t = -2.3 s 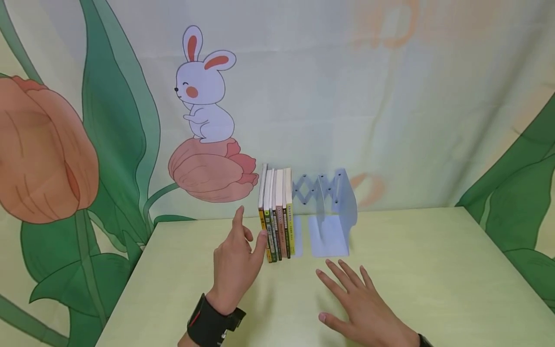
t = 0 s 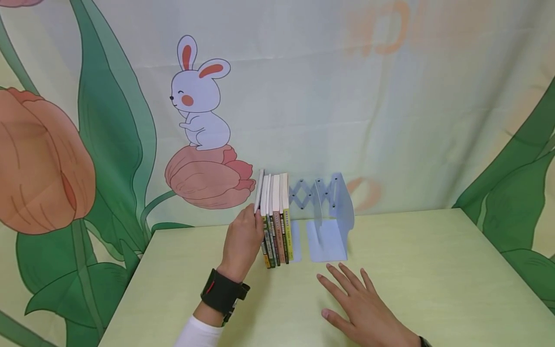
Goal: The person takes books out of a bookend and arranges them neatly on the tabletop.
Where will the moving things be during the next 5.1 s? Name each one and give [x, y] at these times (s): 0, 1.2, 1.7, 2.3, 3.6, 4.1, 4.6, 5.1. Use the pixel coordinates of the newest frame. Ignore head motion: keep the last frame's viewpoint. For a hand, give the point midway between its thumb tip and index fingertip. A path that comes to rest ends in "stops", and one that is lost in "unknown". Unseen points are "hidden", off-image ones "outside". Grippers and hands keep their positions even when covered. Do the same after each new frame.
blue geography book with Big Ben cover: [258, 212] [259, 215] [255, 212] [255, 206] [249, 196] [242, 184] [257, 183] [274, 203]
left hand: [255, 207] [257, 216] [255, 214] [251, 211] [240, 205] [229, 198] [233, 204] [242, 218]
right hand: [309, 280] [308, 276] [307, 270] [310, 267] [314, 265] [315, 263] [314, 254] [323, 247]

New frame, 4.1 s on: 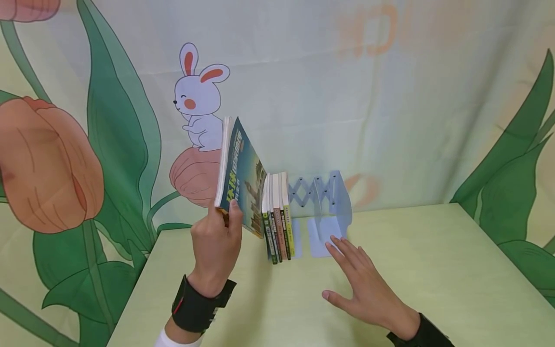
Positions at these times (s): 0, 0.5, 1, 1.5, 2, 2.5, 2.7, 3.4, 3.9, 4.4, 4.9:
blue geography book with Big Ben cover: [242, 181] [255, 179] [272, 198] [291, 220] [303, 243] [305, 259] [304, 264] [305, 276] [309, 280] [311, 276] [313, 275]
left hand: [230, 196] [234, 200] [244, 214] [260, 231] [269, 247] [269, 254] [266, 253] [260, 243] [263, 241] [265, 240] [274, 256]
right hand: [314, 257] [314, 248] [321, 241] [322, 239] [327, 235] [332, 233] [332, 234] [327, 243] [330, 246] [336, 248] [338, 248]

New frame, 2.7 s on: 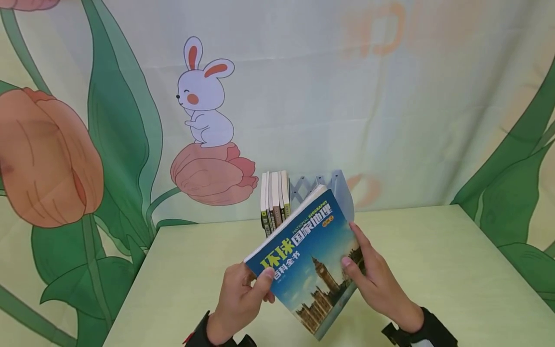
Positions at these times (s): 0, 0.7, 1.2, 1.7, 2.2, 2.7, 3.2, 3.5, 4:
blue geography book with Big Ben cover: [306, 263] [306, 276] [310, 280] [313, 276] [315, 275] [316, 288] [315, 298] [316, 303] [316, 309]
left hand: [269, 251] [262, 242] [265, 240] [267, 239] [275, 255] [274, 261] [275, 268] [277, 273] [277, 279]
right hand: [334, 233] [329, 243] [332, 246] [338, 248] [340, 248] [334, 262] [334, 272] [334, 269] [332, 276]

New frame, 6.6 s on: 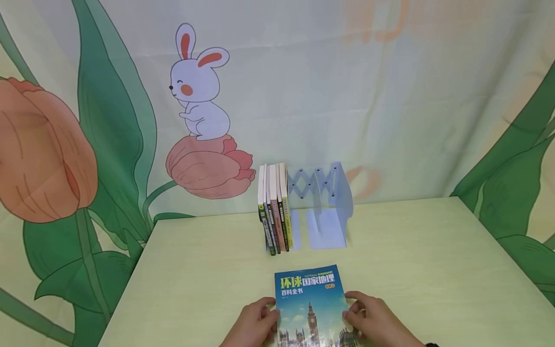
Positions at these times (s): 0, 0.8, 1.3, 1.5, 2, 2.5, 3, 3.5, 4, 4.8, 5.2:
left hand: [274, 293] [270, 287] [269, 274] [276, 275] [275, 270] [264, 246] [257, 229] [256, 220] [257, 210] [258, 203] [258, 205]
right hand: [329, 291] [331, 284] [323, 278] [321, 278] [320, 276] [321, 275] stops

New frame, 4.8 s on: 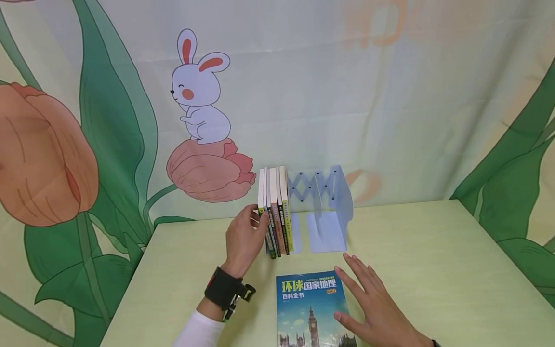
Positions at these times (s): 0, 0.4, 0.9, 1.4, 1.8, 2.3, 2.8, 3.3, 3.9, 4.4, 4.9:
green Diary of a Wimpy Kid book: [262, 210] [261, 210] [260, 210] [261, 210] [261, 210] [261, 210] [260, 207] [259, 204] [258, 201] [256, 195] [254, 192]
left hand: [258, 206] [258, 208] [258, 203] [257, 202] [258, 201] [257, 200] [257, 197] [255, 195] [252, 191] [250, 187] [248, 187]
right hand: [322, 277] [323, 275] [322, 274] [320, 272] [317, 268] [315, 265] unknown

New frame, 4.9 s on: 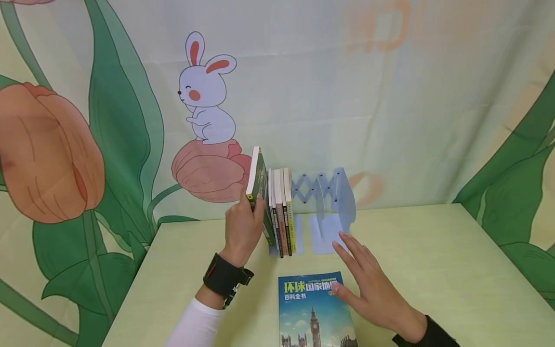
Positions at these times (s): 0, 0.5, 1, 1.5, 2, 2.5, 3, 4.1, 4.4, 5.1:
green Diary of a Wimpy Kid book: [258, 193] [255, 188] [253, 183] [249, 177] [244, 171] [251, 170] [261, 180] [283, 210] [285, 218] [291, 230]
left hand: [252, 187] [248, 184] [243, 182] [237, 181] [230, 180] [232, 183] [236, 188] [255, 210] [258, 217] [264, 228]

